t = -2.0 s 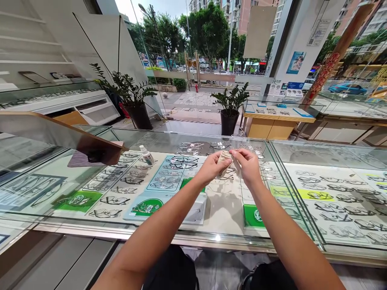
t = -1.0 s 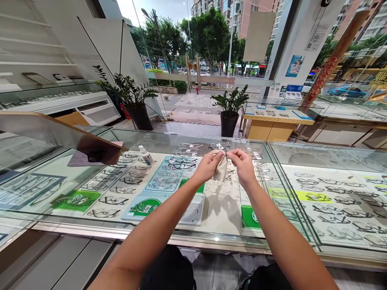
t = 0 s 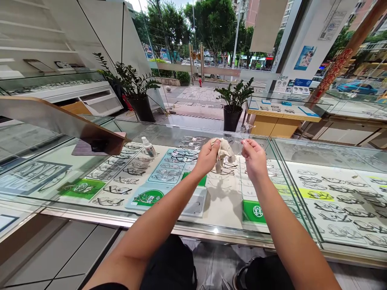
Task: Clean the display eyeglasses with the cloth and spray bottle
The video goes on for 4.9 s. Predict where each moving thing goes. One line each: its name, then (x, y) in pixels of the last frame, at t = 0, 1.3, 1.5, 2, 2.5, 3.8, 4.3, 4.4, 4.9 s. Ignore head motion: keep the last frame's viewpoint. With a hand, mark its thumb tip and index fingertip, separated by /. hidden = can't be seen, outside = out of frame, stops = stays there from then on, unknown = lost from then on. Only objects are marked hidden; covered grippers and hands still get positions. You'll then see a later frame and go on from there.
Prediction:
thin gold-rimmed eyeglasses: (235, 144) (263, 125) (245, 139) (256, 141) (270, 121) (257, 92) stops
beige cleaning cloth: (224, 153) (235, 198) stops
left hand: (221, 140)/(222, 150) (226, 147)/(224, 153) (213, 143)/(213, 145) (251, 150)/(247, 124) (260, 134)/(258, 106) (242, 103)/(226, 75) (246, 102)/(227, 75) (246, 101)/(227, 74) (248, 104)/(230, 73)
right hand: (243, 141)/(242, 143) (260, 133)/(257, 137) (254, 129)/(255, 137) (261, 138)/(268, 146) (297, 105)/(275, 119) (276, 106)/(289, 83) (275, 105)/(287, 84) (273, 105)/(286, 84) (269, 107)/(284, 88)

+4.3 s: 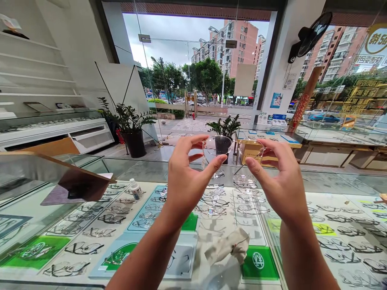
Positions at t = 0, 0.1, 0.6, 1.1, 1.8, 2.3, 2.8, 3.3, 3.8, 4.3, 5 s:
thin gold-rimmed eyeglasses: (233, 149) (233, 149) (234, 150) (234, 150) (235, 149) (234, 150) (234, 150) (237, 155) (235, 158) (235, 160) (237, 153)
left hand: (226, 157)/(210, 138) (226, 157)/(211, 138) (228, 159)/(212, 140) (227, 160)/(211, 141) (227, 158)/(212, 141) (227, 158)/(212, 141) (228, 156)/(210, 139) (231, 163)/(225, 143) (231, 169)/(231, 144) (233, 173)/(228, 136) (218, 145)/(230, 147)
right hand: (248, 160)/(255, 141) (246, 160)/(255, 141) (244, 160)/(254, 143) (246, 159)/(257, 143) (246, 158)/(258, 142) (245, 158)/(258, 142) (243, 158)/(257, 142) (246, 160)/(244, 154) (241, 168)/(241, 170) (239, 166)/(238, 169) (246, 153)/(245, 152)

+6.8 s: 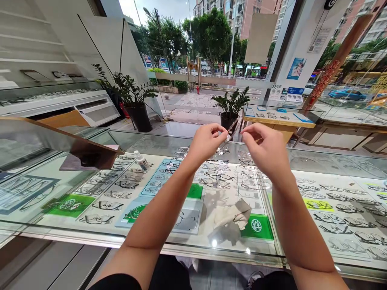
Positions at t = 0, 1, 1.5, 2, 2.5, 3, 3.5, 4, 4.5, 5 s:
thin gold-rimmed eyeglasses: (235, 131) (218, 155) hidden hidden hidden hidden hidden hidden hidden hidden
black-rimmed eyeglasses: hidden hidden hidden (215, 152) (238, 130) (238, 150) (233, 164) (231, 161) (229, 161) (227, 161)
left hand: (228, 133)/(227, 137) (215, 154)/(216, 156) (218, 155)/(220, 157) (218, 152)/(221, 153) (231, 135)/(240, 131) (231, 162)/(238, 154) (232, 166)/(232, 168) (232, 166)/(230, 167) (231, 167)/(229, 166) (229, 163)/(227, 166)
right hand: (244, 135)/(240, 138) (274, 116)/(272, 152) (261, 117)/(256, 145) (259, 118)/(254, 142) (247, 134)/(251, 143) (237, 154)/(240, 161) (234, 166)/(238, 171) (231, 166)/(234, 170) (231, 165)/(233, 169) (245, 160)/(243, 162)

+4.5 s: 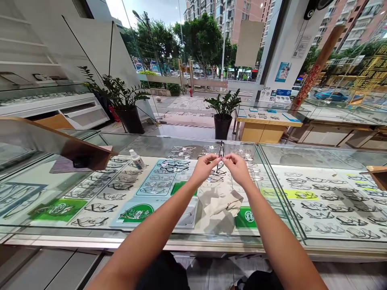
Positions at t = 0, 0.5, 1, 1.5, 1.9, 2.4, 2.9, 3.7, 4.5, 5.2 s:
black-rimmed eyeglasses: (221, 155) (219, 156) (221, 153) (229, 153) (227, 149) (224, 147) (223, 154) (241, 151) (251, 141) (228, 152)
small white spray bottle: (137, 160) (137, 160) (137, 160) (137, 160) (137, 160) (137, 160) (137, 160) (133, 160) (162, 144) (205, 155)
left hand: (223, 160)/(220, 160) (220, 158)/(219, 160) (220, 158)/(219, 159) (225, 162)/(224, 163) (215, 153)/(215, 154) (213, 152)/(212, 152) (220, 160)/(219, 160) (140, 154)/(117, 152) (168, 138)/(168, 142) (204, 147)/(209, 161)
right hand: (223, 159)/(225, 163) (235, 154)/(233, 156) (223, 158)/(224, 159) (228, 158)/(232, 147) (236, 159)/(240, 150) (232, 155)/(239, 147) (216, 165)/(215, 161) (229, 157)/(224, 156) (237, 152)/(232, 154) (226, 158)/(223, 163)

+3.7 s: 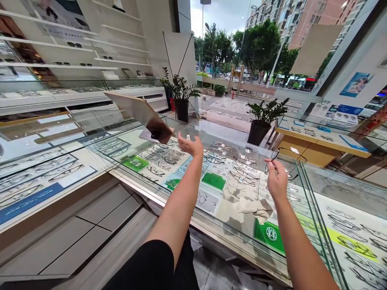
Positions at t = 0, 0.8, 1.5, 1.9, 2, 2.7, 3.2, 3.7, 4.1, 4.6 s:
black-rimmed eyeglasses: (285, 161) (302, 154) (272, 158) (266, 157) (266, 157) (276, 160) stops
small white spray bottle: (188, 142) (213, 135) (249, 154) (251, 158) (251, 157) (253, 164) (253, 160) (212, 148) (191, 141) (191, 141)
left hand: (194, 139)/(181, 133) (219, 132)/(217, 135) (251, 147)/(250, 161) (258, 154)/(250, 165) (258, 154)/(250, 165) (263, 161)/(252, 171) (260, 156)/(251, 165) unknown
right hand: (271, 163)/(264, 161) (282, 161)/(275, 161) (269, 163)/(263, 167) (265, 164)/(260, 169) (265, 164)/(260, 169) (277, 161)/(272, 164) (277, 160)/(273, 163) stops

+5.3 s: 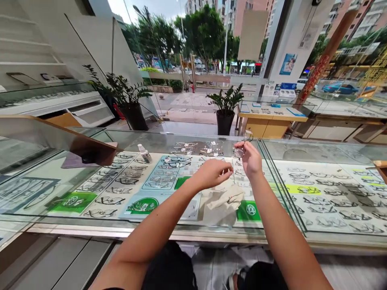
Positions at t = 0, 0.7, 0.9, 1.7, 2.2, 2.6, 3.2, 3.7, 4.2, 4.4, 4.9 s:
black-rimmed eyeglasses: (243, 144) (242, 144) (242, 144) (242, 143) (225, 147) (226, 146) (223, 146) (221, 148) (220, 151) (219, 150) (218, 154)
beige cleaning cloth: (226, 198) (226, 198) (235, 193) (219, 171) (210, 156) (211, 155) (213, 147) (215, 150) (215, 148) (215, 147) (220, 150)
left hand: (231, 174)/(229, 175) (234, 188)/(236, 184) (237, 189)/(236, 186) (221, 155)/(219, 158) (210, 144)/(208, 147) (209, 144)/(208, 148) (208, 144)/(207, 148) (213, 146)/(213, 152) (220, 151)/(210, 146) (220, 151)/(211, 146) (220, 153)/(217, 155)
right hand: (244, 143)/(241, 146) (241, 143)/(238, 146) (241, 143)/(238, 146) (244, 142)/(240, 145) (229, 150)/(227, 154) (231, 149)/(227, 152) (229, 150)/(225, 154) (222, 153)/(218, 159) (218, 157)/(216, 163) stops

